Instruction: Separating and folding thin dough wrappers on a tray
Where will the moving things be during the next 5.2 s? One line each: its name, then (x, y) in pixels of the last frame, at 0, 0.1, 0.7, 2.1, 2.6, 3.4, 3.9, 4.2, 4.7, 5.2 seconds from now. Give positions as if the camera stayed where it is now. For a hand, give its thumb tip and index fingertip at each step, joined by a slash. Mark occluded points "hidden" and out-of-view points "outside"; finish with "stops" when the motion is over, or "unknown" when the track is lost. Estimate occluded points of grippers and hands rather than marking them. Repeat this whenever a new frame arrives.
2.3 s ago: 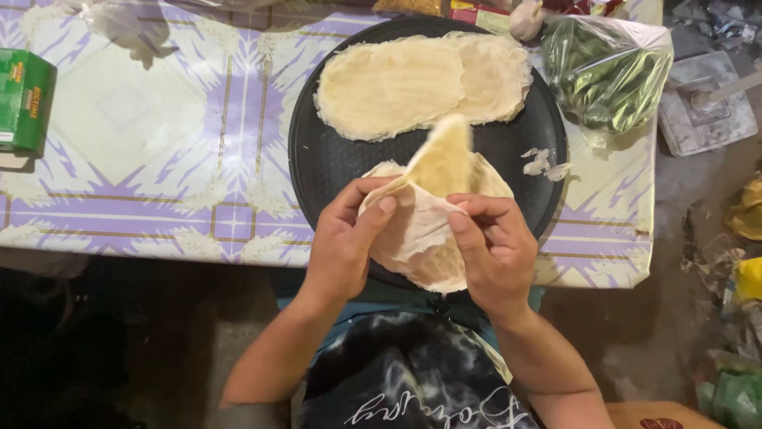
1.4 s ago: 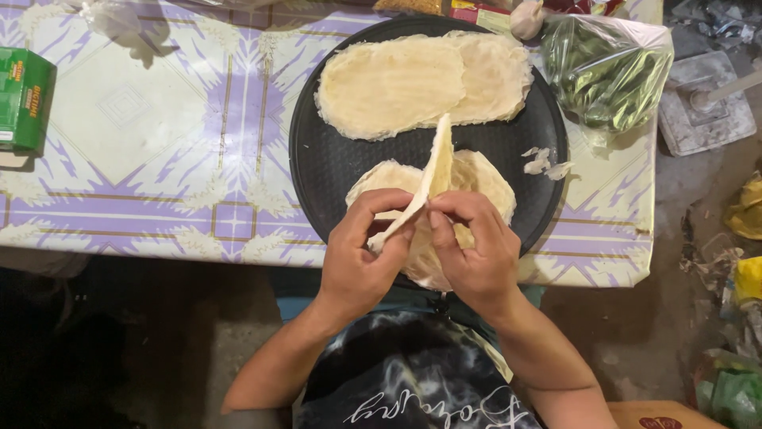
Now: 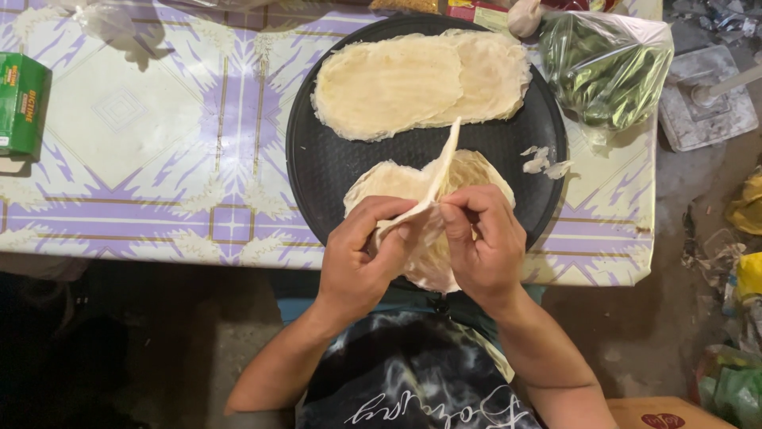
stack of thin oval dough wrappers: (429, 197) (425, 195) (433, 193) (412, 195) (411, 221) (406, 199) (410, 208) stops
single translucent dough wrapper: hidden hidden hidden (432, 208) (410, 210) (423, 246) (422, 217) (419, 193) (423, 192) (436, 187)
left hand: (399, 224)/(412, 198) (406, 220)/(411, 191) (409, 221)/(420, 198) (389, 198)/(391, 173) (391, 253)/(358, 181) (425, 239)/(440, 236) (430, 211)/(430, 202) (424, 178)/(427, 177) (434, 178)/(435, 176) (454, 208)/(445, 175)
right hand: (448, 200)/(451, 201) (438, 201)/(442, 198) (445, 192)/(443, 187) (445, 205)/(457, 158) (436, 221)/(435, 166) (432, 278)/(444, 257) (437, 256)/(464, 265) (440, 251)/(464, 255) (446, 216)/(452, 204) (449, 189)/(448, 183)

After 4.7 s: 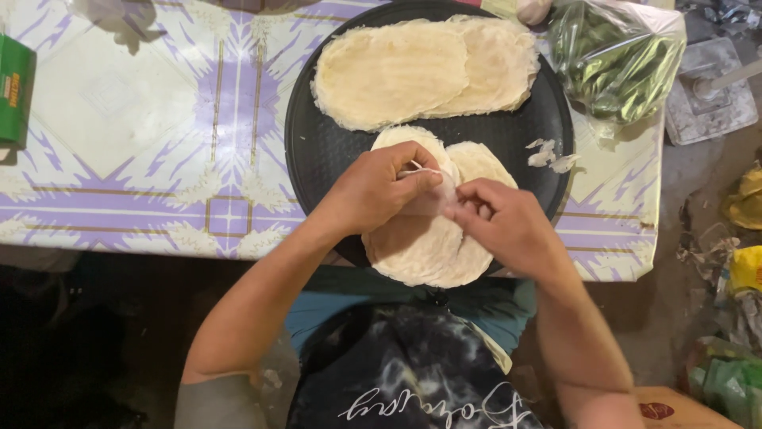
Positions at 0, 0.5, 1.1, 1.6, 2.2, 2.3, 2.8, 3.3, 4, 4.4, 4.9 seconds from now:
stack of thin oval dough wrappers: (413, 217) (413, 217) (413, 217) (413, 217) (413, 217) (413, 217) (413, 217) (417, 207) (428, 206) (444, 193) (456, 165)
single translucent dough wrapper: (426, 188) (439, 184) (423, 170) (411, 164) (397, 156) (398, 156) (398, 148) (400, 153) (405, 146) (390, 149) (370, 140)
left hand: (438, 175)/(439, 172) (458, 206)/(448, 171) (425, 173)/(422, 164) (409, 150)/(409, 143) (387, 122)/(388, 125) (388, 125)/(386, 125) (425, 153)/(397, 103) (404, 139)/(396, 137) (424, 177)/(401, 127) (394, 134)/(382, 130) (354, 118)/(349, 114)
right hand: (449, 213)/(455, 200) (453, 185)/(452, 179) (452, 219)/(459, 217) (442, 209)/(462, 196) (432, 174)/(442, 133) (432, 166)/(433, 145) (419, 130)/(421, 129) (427, 161)/(431, 123) (450, 172)/(452, 156) (478, 157)/(483, 147) (497, 123)/(492, 115)

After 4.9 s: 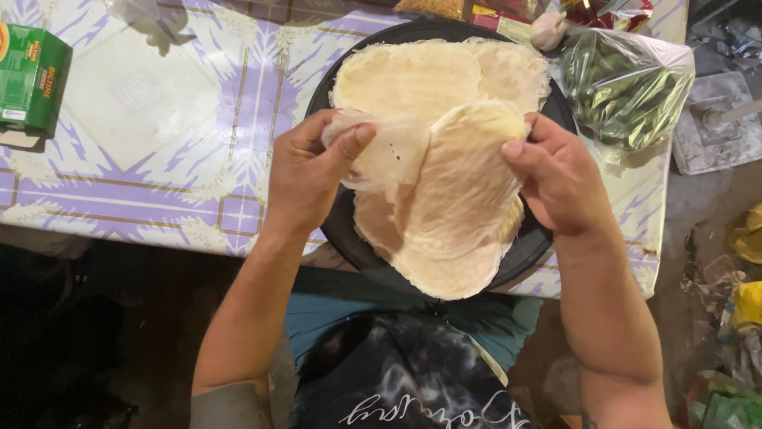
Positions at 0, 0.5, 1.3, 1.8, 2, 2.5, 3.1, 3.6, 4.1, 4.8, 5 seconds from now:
stack of thin oval dough wrappers: (464, 181) (482, 151) (495, 133) (466, 212) (456, 225) stops
single translucent dough wrapper: (383, 151) (353, 133) (306, 129) (313, 143) (386, 149) (474, 163) (468, 134) (456, 57) (499, 70) (483, 87) (481, 89)
left hand: (369, 130)/(365, 126) (322, 109)/(319, 112) (250, 108)/(254, 102) (324, 119)/(328, 116) (403, 141)/(409, 144) (460, 177)/(448, 180) (415, 133)/(410, 139) (399, 35)/(393, 33) (446, 83)/(427, 117) (395, 134)/(391, 136) (372, 128)/(373, 129)
right hand: (506, 143)/(502, 135) (538, 124)/(525, 106) (559, 109)/(535, 84) (483, 162)/(481, 132) (465, 159)/(479, 122) (516, 122)/(511, 119) (541, 117)/(536, 114) (540, 35)/(537, 24) (567, 73)/(563, 66) (553, 59)/(553, 44) (570, 70)/(572, 59)

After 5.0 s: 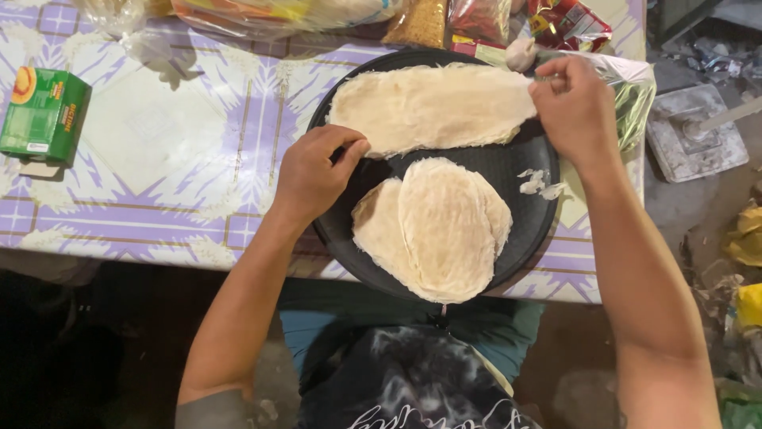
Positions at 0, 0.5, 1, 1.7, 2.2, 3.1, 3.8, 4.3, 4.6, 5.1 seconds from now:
stack of thin oval dough wrappers: (446, 229) (446, 229) (446, 229) (442, 223) (438, 221) (438, 240) (426, 194) (433, 216) (431, 216) (414, 219)
left hand: (363, 145)/(365, 145) (385, 175)/(384, 170) (410, 243)/(387, 253) (415, 249)/(423, 248) (414, 251)/(412, 254) (406, 207)/(413, 165) (405, 229)/(398, 180) (413, 230)/(416, 198) (412, 232)/(416, 203) (406, 286)/(403, 278)
right hand: (539, 86)/(540, 77) (503, 137)/(500, 127) (431, 304)/(437, 272) (427, 263)/(433, 258) (436, 256)/(435, 256) (480, 224)/(476, 198) (464, 230)/(484, 167) (453, 276)/(458, 258) (441, 285)/(442, 276) (423, 294)/(423, 291)

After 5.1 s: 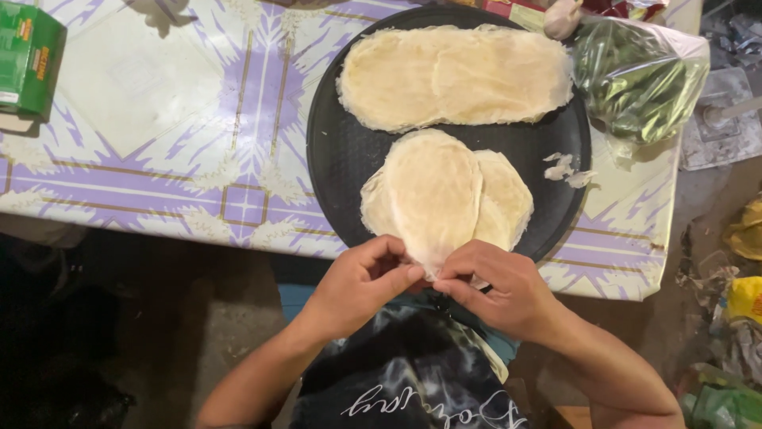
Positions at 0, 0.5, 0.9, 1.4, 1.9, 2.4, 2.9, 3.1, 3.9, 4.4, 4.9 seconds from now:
left hand: (419, 272)/(415, 263) (412, 278)/(409, 275) (411, 279)/(406, 278) (412, 282)/(403, 281) (418, 279)/(423, 283) (417, 273)/(424, 281) (423, 277)/(416, 276) (419, 278)/(413, 278) (439, 286)/(411, 273) (418, 274)/(399, 277) (436, 280)/(415, 280)
right hand: (439, 284)/(440, 281) (431, 272)/(433, 269) (425, 269)/(427, 272) (424, 278)/(424, 279) (423, 279)/(427, 263) (430, 285)/(426, 263) (438, 264)/(431, 254) (437, 295)/(436, 259) (447, 259)/(438, 236) (453, 269)/(441, 224) (447, 276)/(450, 248)

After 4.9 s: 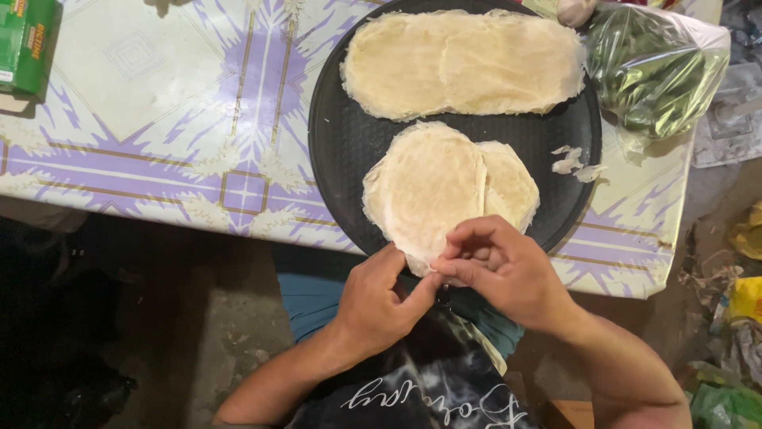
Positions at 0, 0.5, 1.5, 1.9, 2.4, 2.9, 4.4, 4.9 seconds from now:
left hand: (437, 274)/(417, 274) (440, 280)/(414, 276) (418, 270)/(405, 284) (421, 269)/(404, 282) (419, 268)/(409, 279) (421, 266)/(409, 276) (420, 255)/(389, 212) (411, 260)/(408, 206)
right hand: (449, 270)/(453, 242) (447, 272)/(459, 247) (447, 255)/(442, 267) (439, 260)/(435, 266) (432, 268)/(430, 261) (438, 260)/(434, 246) (424, 240)/(422, 235) (416, 250)/(426, 215)

